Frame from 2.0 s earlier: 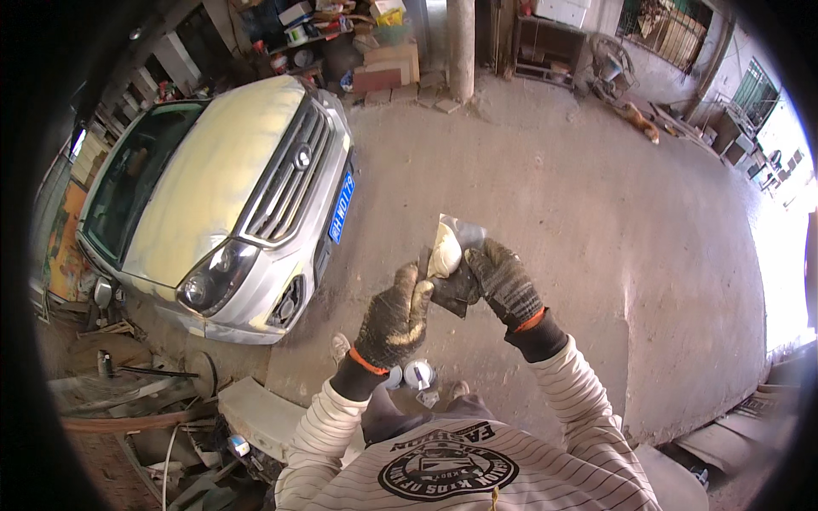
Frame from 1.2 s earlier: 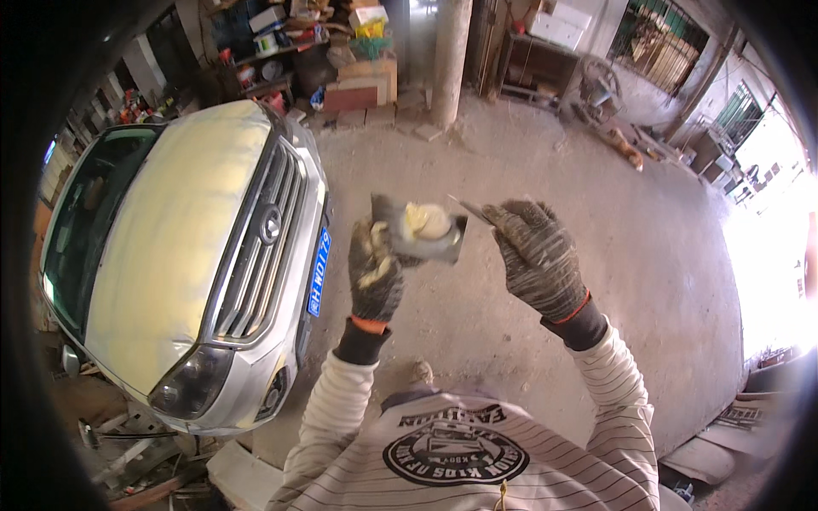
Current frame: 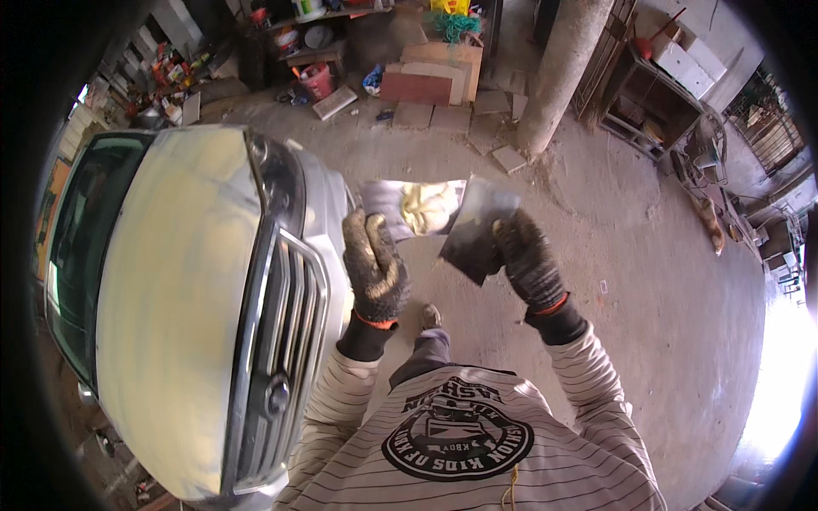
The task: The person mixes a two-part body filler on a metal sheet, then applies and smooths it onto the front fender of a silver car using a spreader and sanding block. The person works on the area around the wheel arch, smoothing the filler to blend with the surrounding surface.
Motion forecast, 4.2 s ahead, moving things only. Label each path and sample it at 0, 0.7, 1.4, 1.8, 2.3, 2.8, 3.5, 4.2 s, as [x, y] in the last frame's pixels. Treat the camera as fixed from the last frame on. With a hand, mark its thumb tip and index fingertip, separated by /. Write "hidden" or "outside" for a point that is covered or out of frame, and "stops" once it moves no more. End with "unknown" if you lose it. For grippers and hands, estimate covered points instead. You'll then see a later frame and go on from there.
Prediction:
rectangular metal putty scraper: [409, 208] [383, 84] [318, 58] [303, 39] [282, 38] [258, 43] [235, 67] [228, 64]
metal filler spreader: [479, 230] [403, 79] [331, 38] [313, 35] [298, 24] [271, 49] [235, 52] [226, 53]
left hand: [378, 226]/[374, 212] [381, 93]/[378, 76] [309, 70]/[304, 61] [298, 44]/[297, 43] [276, 45]/[272, 42] [260, 46]/[258, 46] [231, 72]/[227, 74] [230, 64]/[226, 67]
right hand: [497, 231]/[493, 213] [409, 67]/[403, 69] [350, 39]/[335, 35] [328, 33]/[317, 30] [306, 21]/[299, 21] [270, 44]/[273, 46] [236, 47]/[234, 50] [230, 51]/[225, 50]

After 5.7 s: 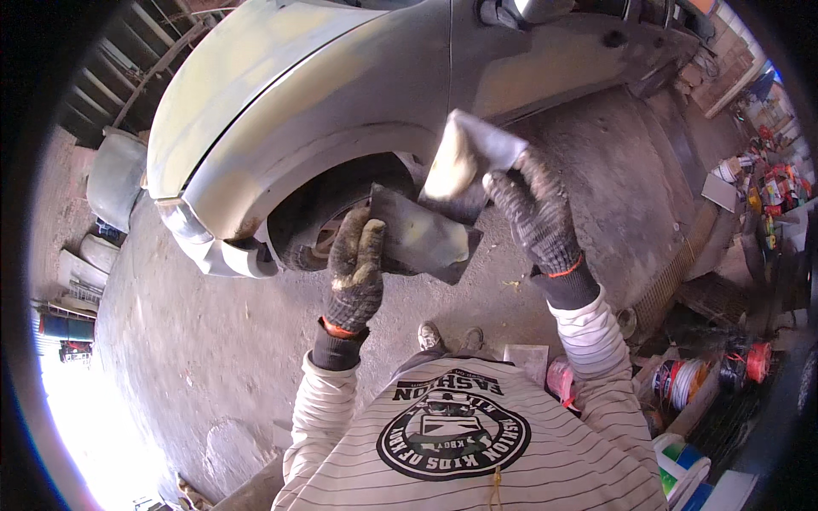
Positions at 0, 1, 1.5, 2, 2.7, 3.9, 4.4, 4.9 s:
rectangular metal putty scraper: [422, 235] [439, 213] [392, 203] [417, 209] [380, 222] [393, 208] [432, 225] [382, 220]
metal filler spreader: [467, 166] [466, 190] [480, 208] [451, 217] [417, 224] [455, 227] [463, 199] [464, 217]
left hand: [375, 234]/[378, 217] [398, 217]/[396, 198] [366, 223]/[356, 200] [412, 246]/[407, 219] [351, 228]/[349, 214] [371, 232]/[364, 213] [413, 249]/[405, 218] [355, 250]/[340, 231]
right hand: [487, 182]/[485, 156] [500, 215]/[492, 192] [502, 207]/[499, 198] [467, 205]/[459, 197] [464, 241]/[444, 211] [473, 222]/[467, 220] [487, 193]/[477, 178] [482, 213]/[478, 196]

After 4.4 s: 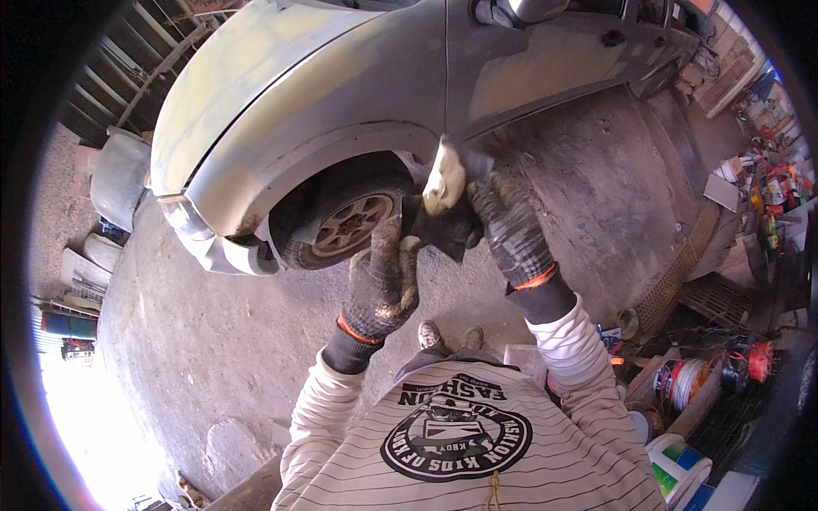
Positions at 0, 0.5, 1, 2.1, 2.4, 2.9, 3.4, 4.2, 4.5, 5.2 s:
rectangular metal putty scraper: [422, 220] [373, 215] [392, 237] [416, 207] [413, 212] [401, 205] [381, 237] [361, 229] [355, 227] [378, 244]
metal filler spreader: [454, 194] [456, 213] [478, 158] [444, 200] [455, 196] [447, 228] [470, 161] [413, 228] [443, 220] [420, 207]
left hand: [404, 244]/[395, 212] [347, 245]/[333, 226] [357, 244]/[349, 223] [389, 214]/[382, 199] [367, 215]/[365, 200] [382, 225]/[375, 202] [342, 231]/[345, 218] [396, 242]/[395, 226] [317, 244]/[323, 235] [355, 266]/[352, 249]
right hand: [477, 188]/[467, 174] [474, 209]/[470, 192] [494, 169]/[488, 143] [479, 215]/[459, 192] [497, 203]/[481, 188] [463, 216]/[461, 206] [488, 164]/[485, 135] [440, 218]/[434, 198] [464, 214]/[459, 200] [434, 208]/[434, 188]

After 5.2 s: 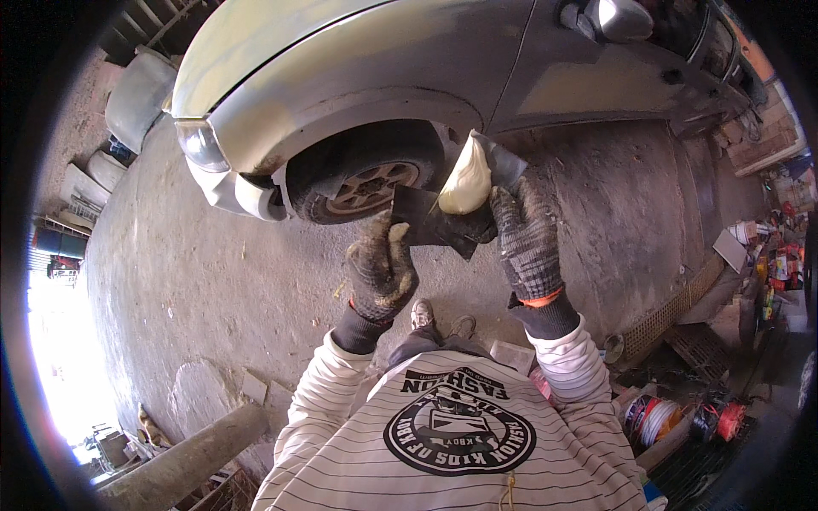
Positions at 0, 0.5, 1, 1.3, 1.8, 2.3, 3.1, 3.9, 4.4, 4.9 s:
rectangular metal putty scraper: [427, 217] [373, 241] [336, 222] [341, 223] hidden hidden [679, 188] [693, 173] [707, 155] hidden
metal filler spreader: [478, 189] [514, 191] [562, 278] [562, 271] [621, 246] [710, 234] [728, 209] [744, 192] [753, 188] [754, 172]
long flat metal blade: hidden hidden hidden hidden [489, 196] [688, 207] [718, 208] [741, 185] [750, 183] [750, 167]
left hand: [397, 235]/[397, 215] [352, 229]/[354, 221] [319, 198]/[331, 207] [339, 196]/[340, 205] [478, 219]/[480, 221] [654, 205]/[648, 210] [690, 188]/[686, 186] [693, 162]/[694, 172] [706, 150]/[705, 152] [705, 119]/[704, 120]
right hand: [494, 194]/[496, 173] [526, 228]/[527, 189] [571, 285]/[577, 271] [579, 272]/[583, 256] [635, 253]/[630, 239] [719, 247]/[717, 237] [732, 214]/[731, 209] [749, 197]/[746, 194] [757, 191]/[754, 189] [758, 174]/[754, 172]

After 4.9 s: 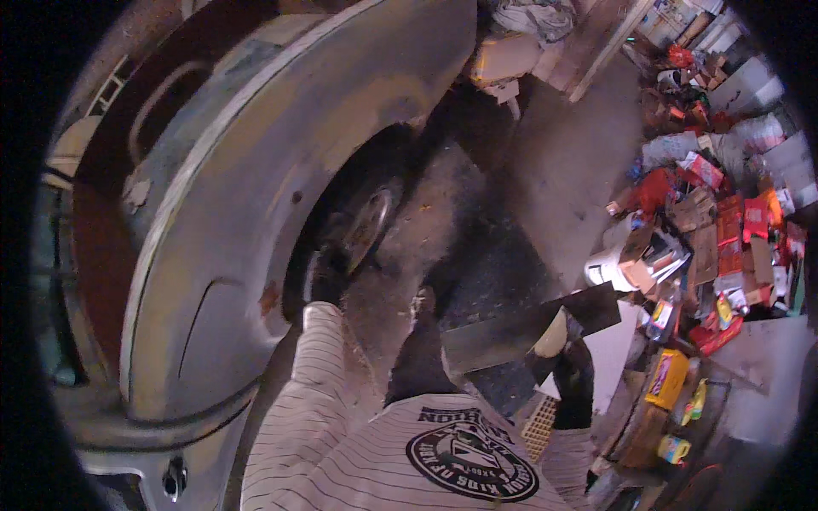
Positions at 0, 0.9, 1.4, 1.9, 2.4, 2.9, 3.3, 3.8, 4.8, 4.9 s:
metal filler spreader: [552, 345] [543, 148] [507, 164] [501, 166] [470, 138] [450, 147] [454, 141] [444, 112] [356, 114] [357, 107]
long flat metal blade: [530, 328] [523, 145] [491, 163] [419, 245] [394, 223] [393, 204] [393, 214] [393, 212] [397, 204] [397, 203]
left hand: [326, 255]/[332, 252] [340, 226]/[335, 224] [476, 194]/[474, 197] [409, 266]/[412, 275] [375, 234]/[368, 231] [370, 212]/[361, 203] [364, 219]/[355, 209] [360, 222]/[352, 212] [375, 205]/[365, 197] [375, 204]/[366, 196]
right hand: [575, 343]/[563, 322] [557, 141]/[545, 139] [517, 152]/[503, 154] [516, 156]/[501, 154] [481, 139]/[473, 130] [461, 161]/[459, 147] [465, 152]/[463, 140] [454, 112]/[451, 104] [376, 110]/[362, 104] [380, 107]/[366, 101]

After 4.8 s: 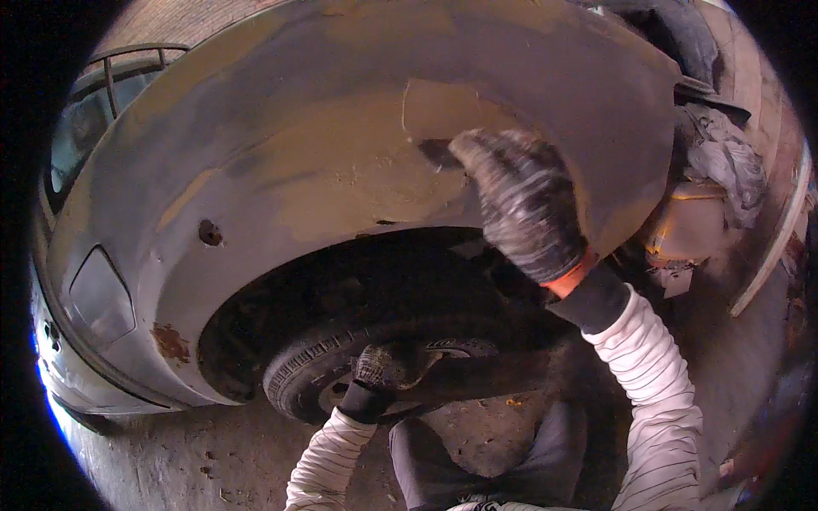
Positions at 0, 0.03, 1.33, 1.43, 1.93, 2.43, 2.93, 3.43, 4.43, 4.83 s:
metal filler spreader: [441, 152] [447, 138] [509, 170] [499, 119] [421, 152] [474, 131] [539, 239] [501, 367] [534, 335] [600, 308]
long flat metal blade: [469, 377] [469, 377] [468, 376] [468, 376] [460, 374] [460, 372] [485, 380] [499, 401] [489, 408] [492, 352]
left hand: [434, 358]/[428, 337] [435, 358]/[429, 337] [433, 356]/[428, 332] [435, 357]/[431, 332] [429, 355]/[421, 343] [419, 358]/[415, 339] [447, 387]/[447, 366] [496, 418]/[513, 411] [510, 403]/[522, 406] [465, 409]/[477, 393]
right hand: [489, 168]/[457, 130] [497, 164]/[467, 127] [542, 197]/[525, 158] [534, 159]/[518, 114] [434, 205]/[413, 158] [493, 182]/[476, 135] [576, 264]/[566, 234] [522, 393]/[501, 380] [542, 365]/[533, 346] [615, 321]/[611, 315]

